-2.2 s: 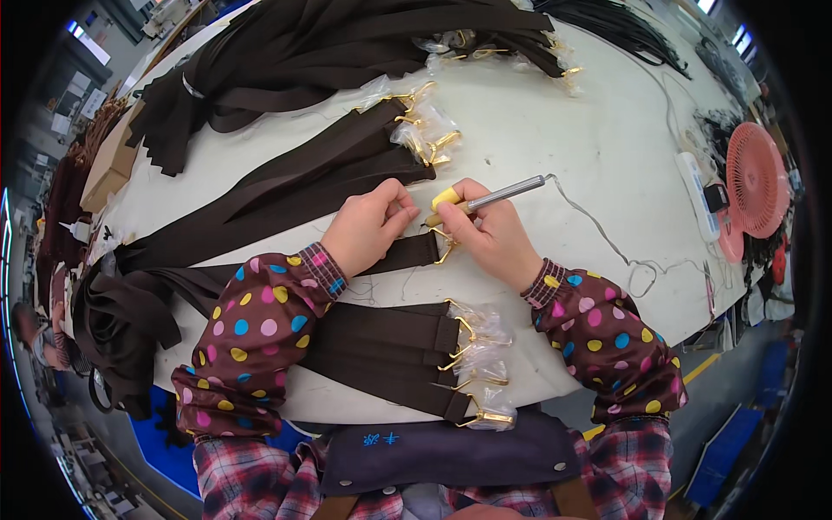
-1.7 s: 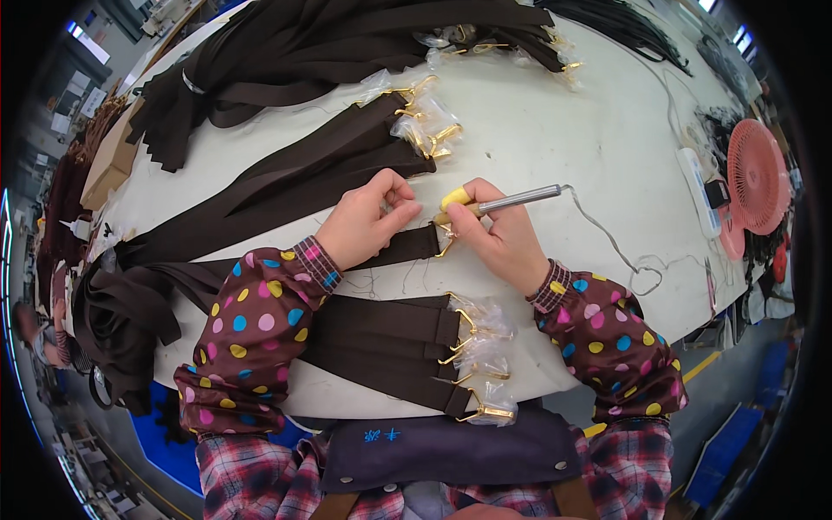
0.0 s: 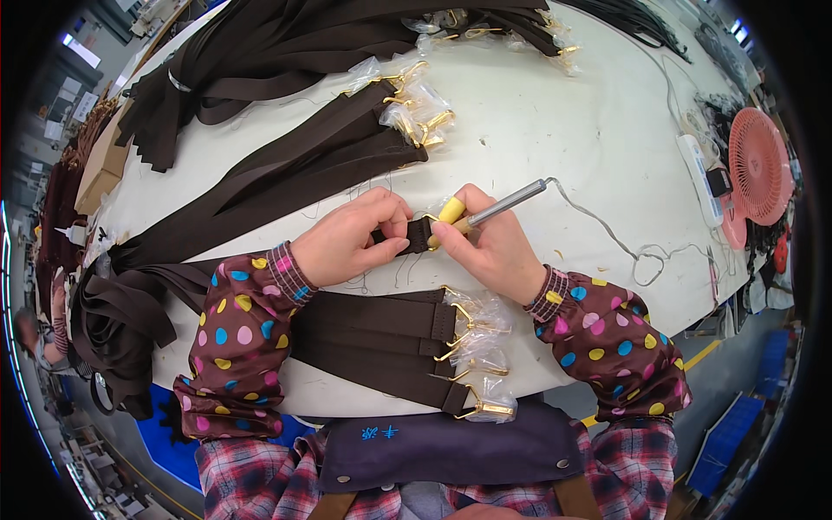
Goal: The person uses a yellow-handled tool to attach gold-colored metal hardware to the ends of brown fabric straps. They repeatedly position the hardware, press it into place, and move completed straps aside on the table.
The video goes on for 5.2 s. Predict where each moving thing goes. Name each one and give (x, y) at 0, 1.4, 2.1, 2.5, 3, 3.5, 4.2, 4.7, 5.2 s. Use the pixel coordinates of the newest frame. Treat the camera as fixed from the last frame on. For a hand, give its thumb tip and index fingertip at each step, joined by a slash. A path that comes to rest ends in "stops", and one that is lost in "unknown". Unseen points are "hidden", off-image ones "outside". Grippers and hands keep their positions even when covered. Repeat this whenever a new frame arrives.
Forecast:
yellow-handled corded heat pen: (491, 212) (485, 214) (490, 203) (480, 201) (485, 200) (481, 199) (483, 199) (482, 197) (476, 200)
left hand: (402, 248)/(395, 236) (399, 249)/(399, 241) (399, 218)/(394, 214) (402, 214)/(395, 209) (399, 225)/(390, 212) (400, 228)/(388, 218) (401, 230)/(387, 219) (399, 233)/(388, 221) (402, 220)/(390, 217)
right hand: (433, 232)/(452, 224) (425, 236)/(444, 228) (430, 220)/(448, 213) (429, 214)/(447, 207) (429, 213)/(447, 206) stops

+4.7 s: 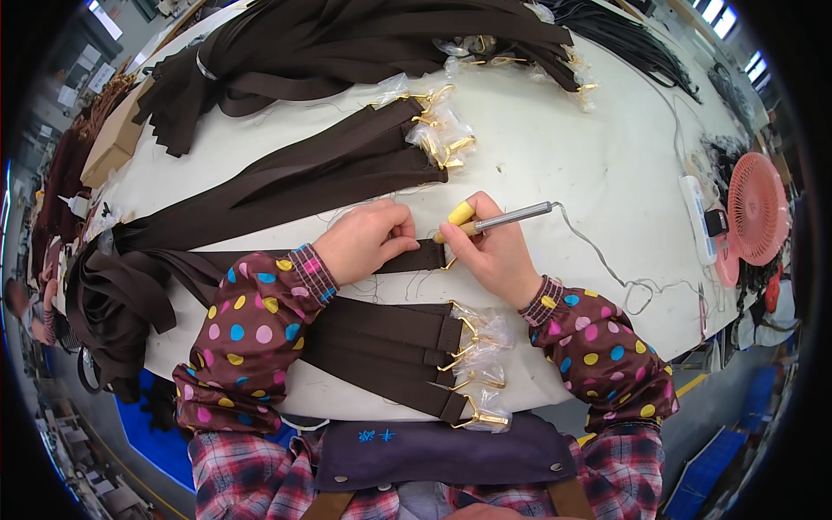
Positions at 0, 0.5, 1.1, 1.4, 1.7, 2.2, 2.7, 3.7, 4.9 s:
yellow-handled corded heat pen: (495, 221) (489, 223) (496, 224) (486, 250) (488, 247) (506, 234) (491, 234) (490, 230) (483, 232)
left hand: (412, 247)/(402, 234) (416, 235)/(404, 231) (413, 244)/(400, 228) (396, 268)/(386, 236) (388, 262)/(388, 229) (362, 265)/(363, 243) (402, 267)/(415, 240) (409, 246)/(400, 240) (410, 244)/(401, 239)
right hand: (440, 229)/(459, 225) (438, 231)/(457, 228) (442, 232)/(457, 224) (461, 248)/(462, 228) (463, 246)/(468, 229) (465, 233)/(473, 220) (466, 224)/(466, 205) (437, 247)/(453, 240) (431, 251)/(451, 240)

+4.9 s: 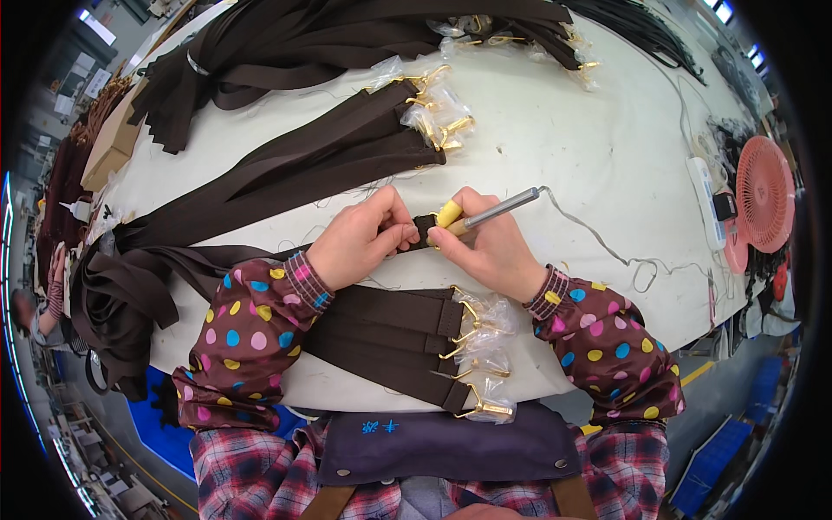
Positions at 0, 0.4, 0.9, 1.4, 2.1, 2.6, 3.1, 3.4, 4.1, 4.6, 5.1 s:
yellow-handled corded heat pen: (485, 216) (485, 213) (485, 213) (495, 202) (488, 195) (484, 195) (504, 208) (498, 208) (493, 209) (491, 209) (486, 202)
left hand: (410, 229)/(401, 224) (412, 228)/(402, 224) (406, 227)/(403, 225) (407, 225)/(401, 215) (415, 211)/(405, 217) (415, 211)/(406, 217) (387, 259)/(399, 245) (415, 249)/(420, 232) (417, 238)/(417, 229) (419, 234)/(416, 227) (413, 213)/(406, 212)
right hand: (431, 236)/(452, 224) (433, 231)/(453, 222) (433, 232)/(451, 222) (438, 221)/(456, 211) (435, 210)/(453, 203) (433, 210)/(455, 200) (445, 220)/(462, 214) (444, 224)/(458, 218) (441, 225)/(455, 220) (440, 225)/(454, 219) (434, 216)/(451, 208)

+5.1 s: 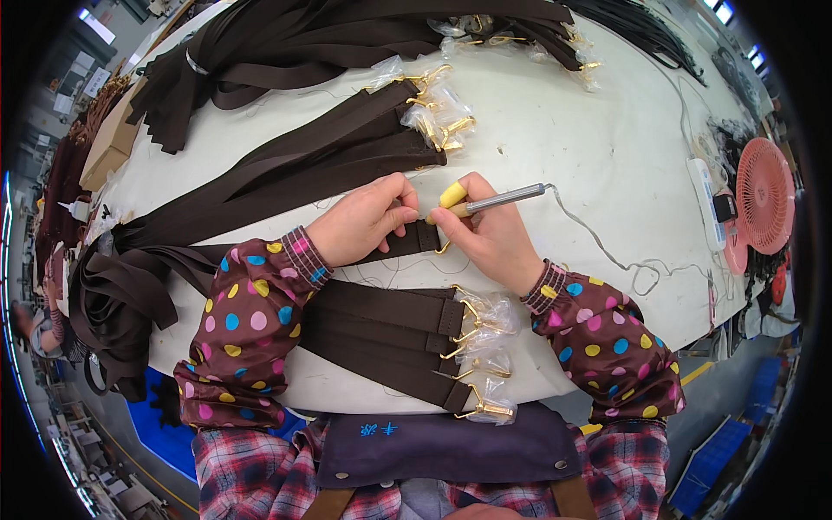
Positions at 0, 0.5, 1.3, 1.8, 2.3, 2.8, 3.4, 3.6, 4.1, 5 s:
yellow-handled corded heat pen: (486, 203) (484, 203) (520, 254) (551, 212) (554, 207) (527, 207) (532, 212) (549, 212) (539, 213) (566, 196)
single brown strap with gold clasp: (408, 240) (408, 239) (400, 295) hidden hidden hidden hidden hidden hidden hidden
small bunch of brown straps with gold clasps: (377, 334) (377, 334) (368, 335) (351, 285) (295, 279) hidden hidden hidden hidden hidden
left hand: (413, 213)/(406, 212) (415, 214)/(408, 213) (347, 356)/(375, 292) (316, 270)/(318, 243) (261, 271)/(271, 231) (72, 313)/(60, 324) (225, 245)/(194, 233) (312, 274)/(275, 227) (409, 277)/(413, 226) outside
right hand: (434, 216)/(451, 209) (431, 215)/(451, 208) (482, 232)/(471, 225) (519, 187)/(505, 179) (524, 181)/(510, 175) (516, 183)/(503, 178) (516, 190)/(506, 180) (505, 194)/(496, 184) (510, 192)/(504, 178) (541, 170)/(532, 160)

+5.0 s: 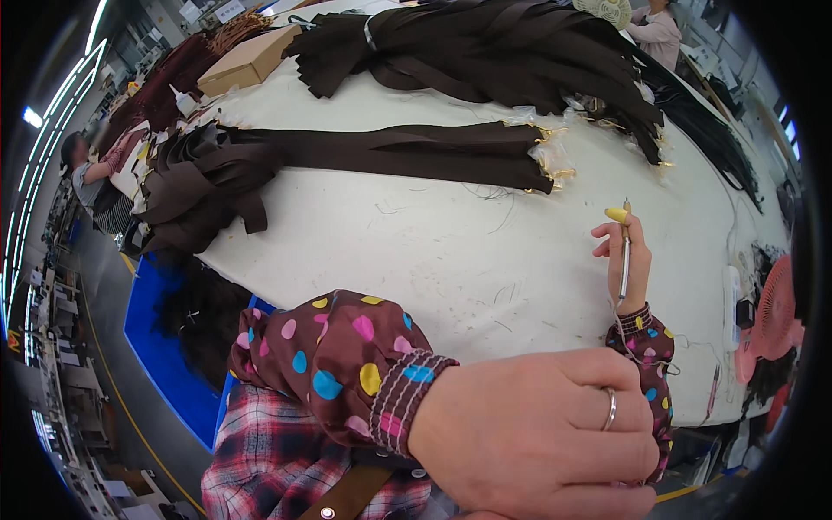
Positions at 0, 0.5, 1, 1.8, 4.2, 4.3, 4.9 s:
yellow-handled corded heat pen: (625, 250) (614, 256) (607, 257) (594, 228) (554, 262) (555, 265) (553, 292)
single brown strap with gold clasp: hidden hidden (497, 198) (410, 194) (463, 234) (468, 237) (478, 268)
left hand: (582, 494)/(632, 480) (486, 216)/(497, 198) (457, 202)/(447, 180) (514, 226)/(517, 208) (494, 218)/(489, 172) (495, 226)/(498, 177) (487, 232)/(530, 217)
right hand: (613, 224)/(607, 217) (598, 234)/(597, 226) (593, 238)/(594, 229) (563, 229)/(576, 207) (534, 259)/(547, 252) (535, 262)/(545, 258) (527, 295)/(540, 281)

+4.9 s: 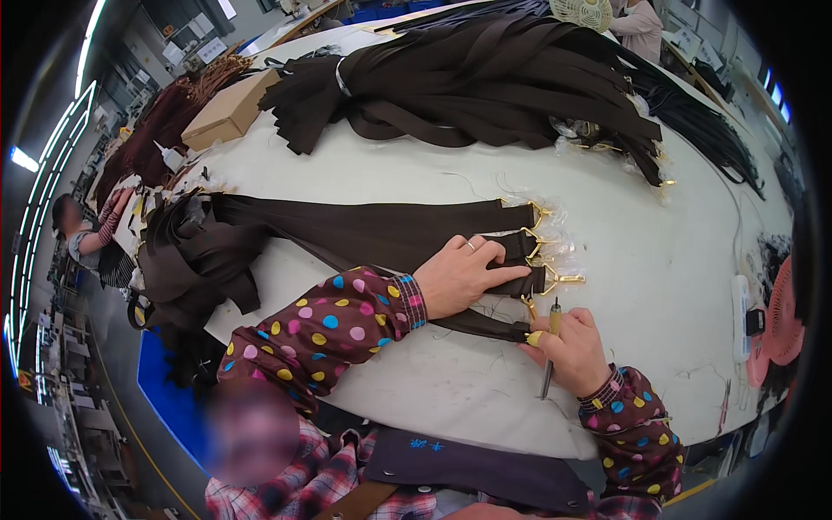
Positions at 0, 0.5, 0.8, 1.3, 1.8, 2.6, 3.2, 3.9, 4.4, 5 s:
yellow-handled corded heat pen: (551, 348) (552, 330) (555, 336) (567, 281) (573, 271) (608, 280) (593, 297) (584, 312) (567, 325) (572, 320)
long bunch of brown straps with gold clasps: (390, 237) (408, 231) (422, 230) (456, 231) (444, 246) (412, 247) (430, 234) (475, 245) stops
single brown strap with gold clasp: (474, 326) (470, 307) (483, 308) (485, 266) (485, 279) (484, 280) (484, 280) (491, 287) (506, 316) (502, 306)
left hand: (481, 287)/(525, 269) (505, 284)/(517, 234) (514, 299)/(512, 269) (456, 201)/(453, 179) (380, 236)/(370, 226) (588, 499)/(603, 504) (406, 206)/(403, 186) (463, 285)/(475, 256) (497, 337)/(506, 307) (514, 313)/(538, 303)
right hand: (526, 351)/(537, 340) (526, 340)/(541, 315) (528, 337)/(543, 323) (545, 283)/(563, 265) (550, 275)/(565, 251) (591, 269)/(598, 256) (574, 292)/(583, 275) (564, 311)/(576, 294) (550, 324)/(555, 310) (556, 316)/(565, 305)

